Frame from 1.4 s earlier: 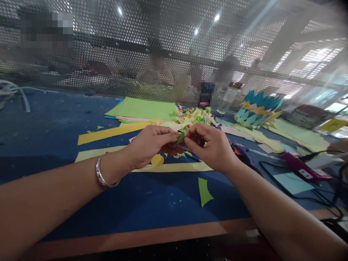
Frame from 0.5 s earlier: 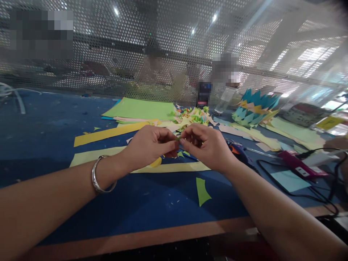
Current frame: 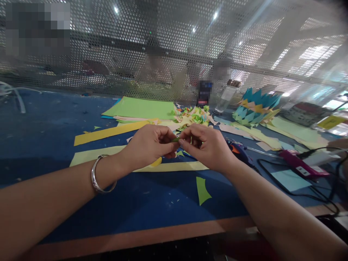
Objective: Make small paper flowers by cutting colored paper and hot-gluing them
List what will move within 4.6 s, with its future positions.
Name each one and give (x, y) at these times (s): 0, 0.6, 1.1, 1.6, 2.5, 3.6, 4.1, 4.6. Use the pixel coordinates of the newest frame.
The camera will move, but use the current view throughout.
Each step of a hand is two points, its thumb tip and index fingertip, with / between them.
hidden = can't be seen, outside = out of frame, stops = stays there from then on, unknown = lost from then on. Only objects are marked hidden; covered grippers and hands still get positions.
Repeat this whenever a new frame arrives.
small green paper petal: (176, 140) (176, 144) (178, 144) (180, 143) (175, 158) stops
small yellow paper petal: (156, 162) (156, 162) (156, 162) (156, 162) (157, 160) (175, 139) stops
left hand: (184, 147)/(177, 147) (184, 152)/(178, 156) (183, 154)/(180, 158) (170, 154)/(172, 156) (156, 160)/(156, 156) (182, 145)/(180, 137) stops
right hand: (183, 142)/(184, 144) (183, 143)/(185, 146) (183, 143)/(186, 147) (184, 140)/(188, 144) (182, 156)/(183, 158) (183, 143)/(183, 144) stops

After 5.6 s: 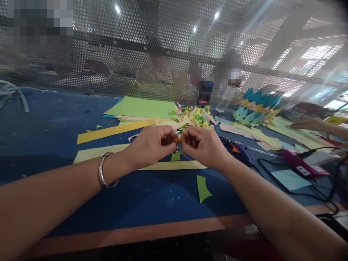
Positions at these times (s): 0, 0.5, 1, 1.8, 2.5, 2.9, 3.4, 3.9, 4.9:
left hand: (177, 146)/(175, 146) (178, 145)/(175, 143) (179, 146)/(176, 146) (178, 138)/(174, 138) (184, 138)/(182, 140) (186, 144)/(181, 141) (181, 146)/(180, 146) (186, 144)/(180, 145) (181, 140)/(177, 142)
right hand: (184, 146)/(185, 146) (185, 148)/(187, 147) (186, 148)/(188, 148) (185, 143)/(183, 140) (185, 141)/(186, 141) (184, 141)/(186, 141) (182, 142)/(182, 140) stops

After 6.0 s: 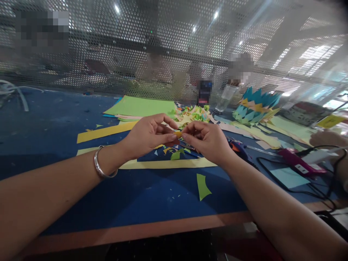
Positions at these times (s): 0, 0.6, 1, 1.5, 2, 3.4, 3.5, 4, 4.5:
small yellow paper petal: (178, 134) (178, 136) (179, 138) (178, 138) (177, 138) (180, 140) (178, 139) (177, 143) (181, 136)
left hand: (181, 138)/(177, 131) (178, 142)/(176, 138) (180, 141)/(177, 138) (179, 140)/(174, 140) (178, 139)/(173, 139) (182, 142)/(175, 137) (183, 144)/(176, 137) (181, 149)/(173, 139) (171, 154)/(173, 154)
right hand: (182, 137)/(184, 138) (182, 137)/(184, 139) (181, 136)/(182, 139) (179, 137)/(180, 141) (179, 136)/(180, 141) (181, 139)/(186, 143) (181, 139)/(186, 143) (180, 142)/(184, 146) (184, 136)/(188, 139)

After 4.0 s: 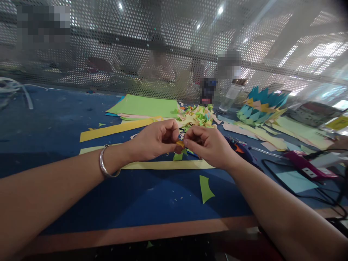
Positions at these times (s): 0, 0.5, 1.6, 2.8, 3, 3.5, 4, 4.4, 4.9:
small green paper petal: (178, 157) (181, 152) (176, 141) (176, 137) (176, 137) (175, 138) stops
small yellow paper petal: (181, 144) (184, 137) (178, 139) (177, 134) stops
left hand: (184, 150)/(176, 140) (173, 155)/(176, 154) (179, 141)/(174, 132) (177, 136)/(169, 131) (178, 135)/(170, 131) (177, 136)/(168, 131) (175, 132)/(168, 133) (179, 133)/(172, 131) (177, 137)/(170, 131)
right hand: (183, 142)/(188, 146) (187, 137)/(191, 140) (183, 141)/(185, 144) (180, 136)/(182, 136) (180, 135)/(182, 136) (180, 136)/(181, 138) (178, 140)/(180, 142) (180, 139)/(182, 141) (180, 137)/(181, 140)

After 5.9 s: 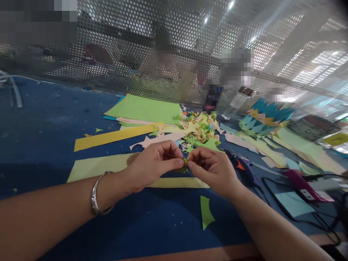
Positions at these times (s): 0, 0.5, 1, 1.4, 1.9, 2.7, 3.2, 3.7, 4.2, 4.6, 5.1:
small green paper petal: (185, 166) (184, 164) (183, 159) (182, 158) (183, 158) (182, 159) (181, 159) (182, 157) (181, 157) (181, 156) (185, 160)
small yellow paper petal: (185, 162) (185, 161) (181, 164) (180, 164) (182, 164) (180, 165) (180, 164) (181, 161) (180, 161) (178, 162) (182, 169)
left hand: (187, 161)/(182, 160) (187, 162)/(181, 154) (183, 163)/(177, 149) (183, 162)/(176, 148) (183, 162)/(178, 144) (182, 164)/(178, 143) (182, 163)/(178, 144) (184, 160)/(173, 146) (184, 159)/(177, 146) (180, 160)/(179, 149) (185, 166)/(184, 154)
right hand: (188, 164)/(189, 166) (189, 162)/(190, 164) (187, 161)/(187, 162) (185, 163)/(186, 164) (188, 163)/(188, 165) (186, 164)/(187, 166) (186, 164)/(186, 166) (188, 161)/(190, 164) (187, 162)/(188, 163) (189, 159)/(188, 163) (195, 160)/(194, 165)

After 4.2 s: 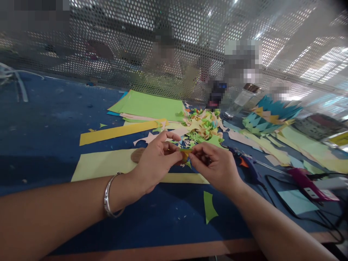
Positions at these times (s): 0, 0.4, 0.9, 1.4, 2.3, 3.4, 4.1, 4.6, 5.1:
small green paper petal: (185, 152) (185, 151) (189, 155) (188, 149) (184, 145) (190, 148) (192, 154) stops
small yellow paper petal: (184, 156) (182, 156) (187, 163) (184, 154) (181, 150) (186, 153) (189, 159) stops
blue hot glue gun: (249, 166) (249, 166) (249, 166) (249, 166) (264, 163) (262, 166) (239, 177) stops
left hand: (188, 154)/(181, 141) (184, 155)/(183, 144) (189, 160)/(189, 149) (184, 152)/(187, 148) (183, 148)/(184, 143) (187, 152)/(188, 146) (185, 157)/(191, 153) (186, 158)/(192, 154) (188, 157)/(191, 150)
right hand: (191, 157)/(192, 158) (194, 154)/(192, 158) (199, 155)/(199, 160) (201, 147)/(201, 151) (260, 163)/(263, 168) (266, 179)/(255, 179) (225, 187)/(227, 197) stops

